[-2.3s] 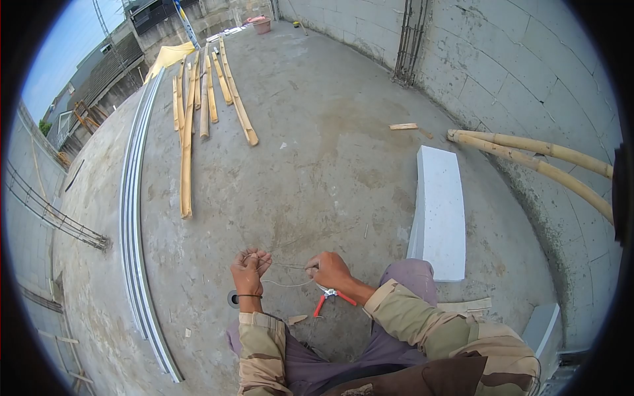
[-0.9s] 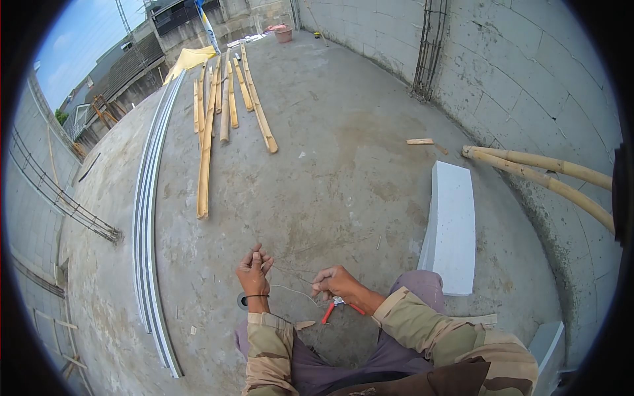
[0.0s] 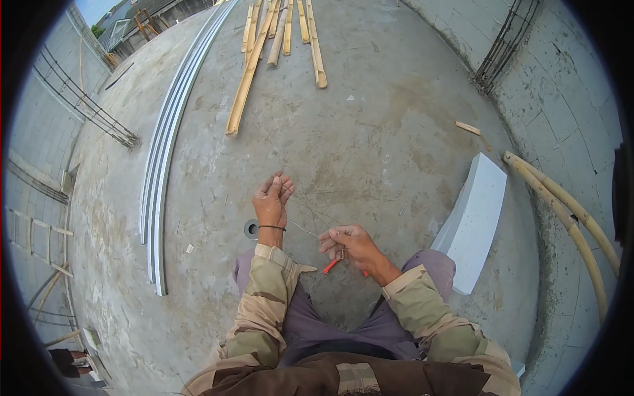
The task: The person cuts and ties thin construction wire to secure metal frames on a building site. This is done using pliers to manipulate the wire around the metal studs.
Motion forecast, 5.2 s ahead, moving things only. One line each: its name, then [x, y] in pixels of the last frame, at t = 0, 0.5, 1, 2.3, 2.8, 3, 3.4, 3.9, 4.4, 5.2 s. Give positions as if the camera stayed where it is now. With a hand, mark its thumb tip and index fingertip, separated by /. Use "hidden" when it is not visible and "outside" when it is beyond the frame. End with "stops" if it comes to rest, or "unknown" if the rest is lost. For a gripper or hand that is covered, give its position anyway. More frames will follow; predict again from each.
spool of white string: [252, 230] [252, 230] [252, 230] [262, 227] [220, 191] [135, 80] hidden hidden hidden hidden
thin tie wire with white string: [302, 228] [312, 221] [316, 211] [409, 197] [496, 227] [525, 349] hidden hidden hidden hidden
left hand: [275, 177]/[278, 174] [274, 178]/[275, 173] [272, 182]/[277, 182] [263, 238]/[256, 224] [221, 184]/[213, 191] [136, 61]/[152, 75] unknown
right hand: [330, 234]/[325, 236] [338, 235]/[327, 242] [338, 233]/[344, 232] [402, 206]/[400, 207] [489, 241]/[484, 239] [518, 353]/[518, 349] unknown

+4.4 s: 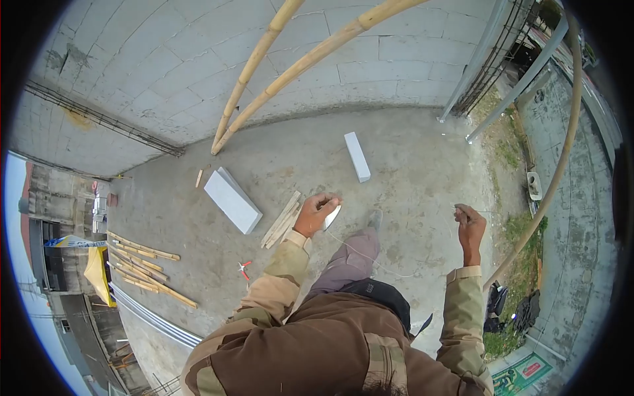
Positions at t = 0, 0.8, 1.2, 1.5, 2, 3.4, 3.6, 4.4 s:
spool of white string: [330, 214] [441, 84] [423, 89] [446, 95] [445, 101] [437, 106] [438, 107] [441, 113]
thin tie wire with white string: [453, 211] [455, 85] [433, 93] [449, 97] [448, 101] hidden [444, 102] hidden
left hand: [335, 200]/[339, 199] [442, 86]/[441, 86] [424, 89]/[422, 89] [445, 95]/[443, 94] [448, 100]/[446, 100] [442, 106]/[443, 107] [443, 109]/[445, 103] [444, 112]/[445, 106]
right hand: [461, 210]/[458, 206] [446, 88]/[444, 87] [451, 105]/[451, 104] [463, 102]/[462, 98] [458, 106]/[456, 104] [443, 96]/[443, 96] [444, 93]/[444, 93] [442, 99]/[443, 99]

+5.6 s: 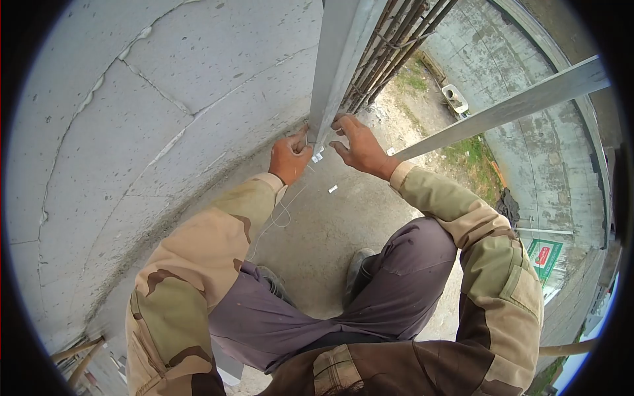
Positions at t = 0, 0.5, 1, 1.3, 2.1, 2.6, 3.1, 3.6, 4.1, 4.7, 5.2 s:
thin tie wire with white string: [309, 145] [315, 140] [315, 135] [335, 117] [336, 121] [326, 112] [326, 114] [320, 137] [324, 136] stops
left hand: [308, 149]/[304, 126] [310, 145]/[305, 129] [316, 141]/[301, 137] [316, 141]/[300, 137] [316, 142]/[300, 135] [319, 143]/[299, 128] [300, 132]/[306, 142] [296, 133]/[296, 131] [311, 143]/[304, 127] [322, 141]/[304, 124] [322, 138]/[303, 124]
right hand: [334, 143]/[334, 124] [325, 141]/[333, 114] [337, 134]/[337, 125] [348, 121]/[346, 115] [355, 123]/[353, 121] [342, 114]/[340, 113] [346, 115]/[346, 115] [346, 131]/[348, 131] [343, 132]/[343, 129] [344, 133]/[341, 130] [337, 143]/[334, 139]

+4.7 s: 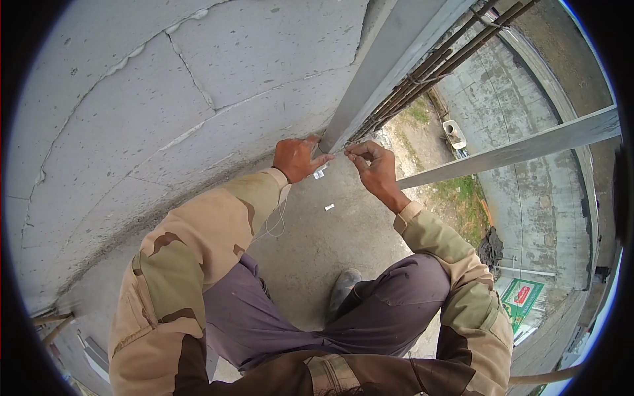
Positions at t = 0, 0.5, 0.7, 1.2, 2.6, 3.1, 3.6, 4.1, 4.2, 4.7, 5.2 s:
thin tie wire with white string: [338, 153] [335, 156] [332, 156] hidden hidden [324, 155] [333, 157] [328, 155] [328, 154] [319, 150] [325, 154]
left hand: [331, 159]/[316, 140] [331, 156]/[315, 140] [332, 160]/[315, 144] [319, 154]/[316, 150] [320, 152]/[318, 146] [329, 156]/[319, 143] [330, 161]/[319, 141] [319, 155]/[314, 138] [318, 153]/[313, 137] [317, 155]/[314, 137] [324, 157]/[319, 139]
right hand: [354, 155]/[352, 152] [346, 163]/[344, 160] [345, 163]/[342, 159] [314, 155]/[315, 151] [317, 157]/[322, 150] [332, 175]/[325, 165] [342, 160]/[340, 138] [337, 161]/[343, 146] [335, 160]/[342, 144] [331, 160]/[338, 143] [333, 158]/[337, 142]

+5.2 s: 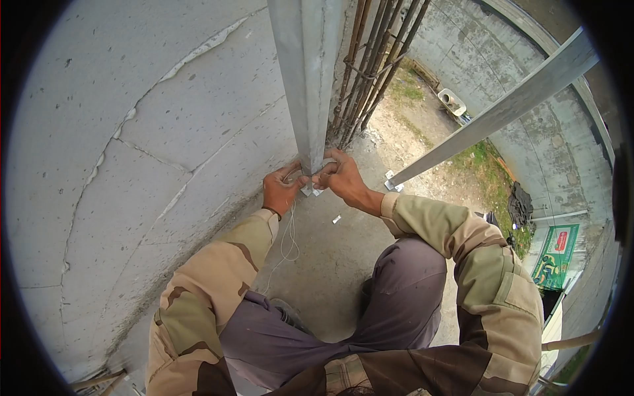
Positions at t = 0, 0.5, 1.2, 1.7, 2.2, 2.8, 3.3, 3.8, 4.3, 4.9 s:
thin tie wire with white string: [309, 175] [306, 174] [307, 174] [325, 159] [323, 159] [315, 175] hidden hidden hidden hidden
right hand: [317, 178]/[317, 160] [317, 180]/[319, 159] [328, 173]/[330, 166] [335, 159]/[335, 155] [337, 162]/[335, 158] [334, 181]/[332, 178] [311, 194]/[309, 188] [297, 185]/[297, 178] [288, 180]/[288, 168] [292, 179]/[293, 174]

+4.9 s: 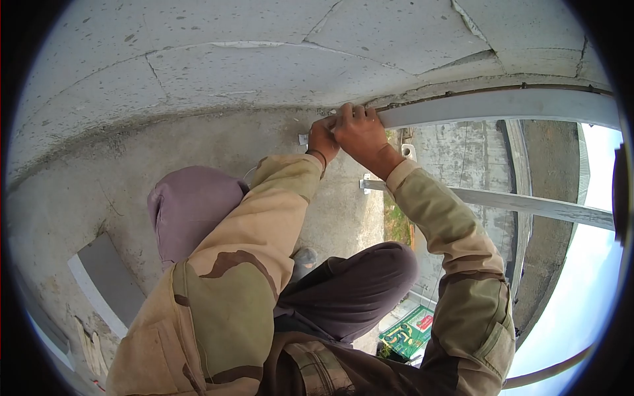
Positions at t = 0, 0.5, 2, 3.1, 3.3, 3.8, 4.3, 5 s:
spool of white string: hidden hidden hidden [148, 221] [72, 350] hidden hidden hidden
thin tie wire with white string: hidden hidden [308, 125] [140, 152] [97, 171] hidden hidden hidden
left hand: [344, 130]/[345, 122] [346, 129]/[344, 124] [279, 126]/[277, 134] [79, 178]/[84, 179] [22, 203]/[41, 188] unknown
right hand: [345, 126]/[349, 123] [342, 127]/[348, 125] [308, 219]/[307, 198] [157, 232]/[143, 211] [79, 336]/[69, 301] unknown

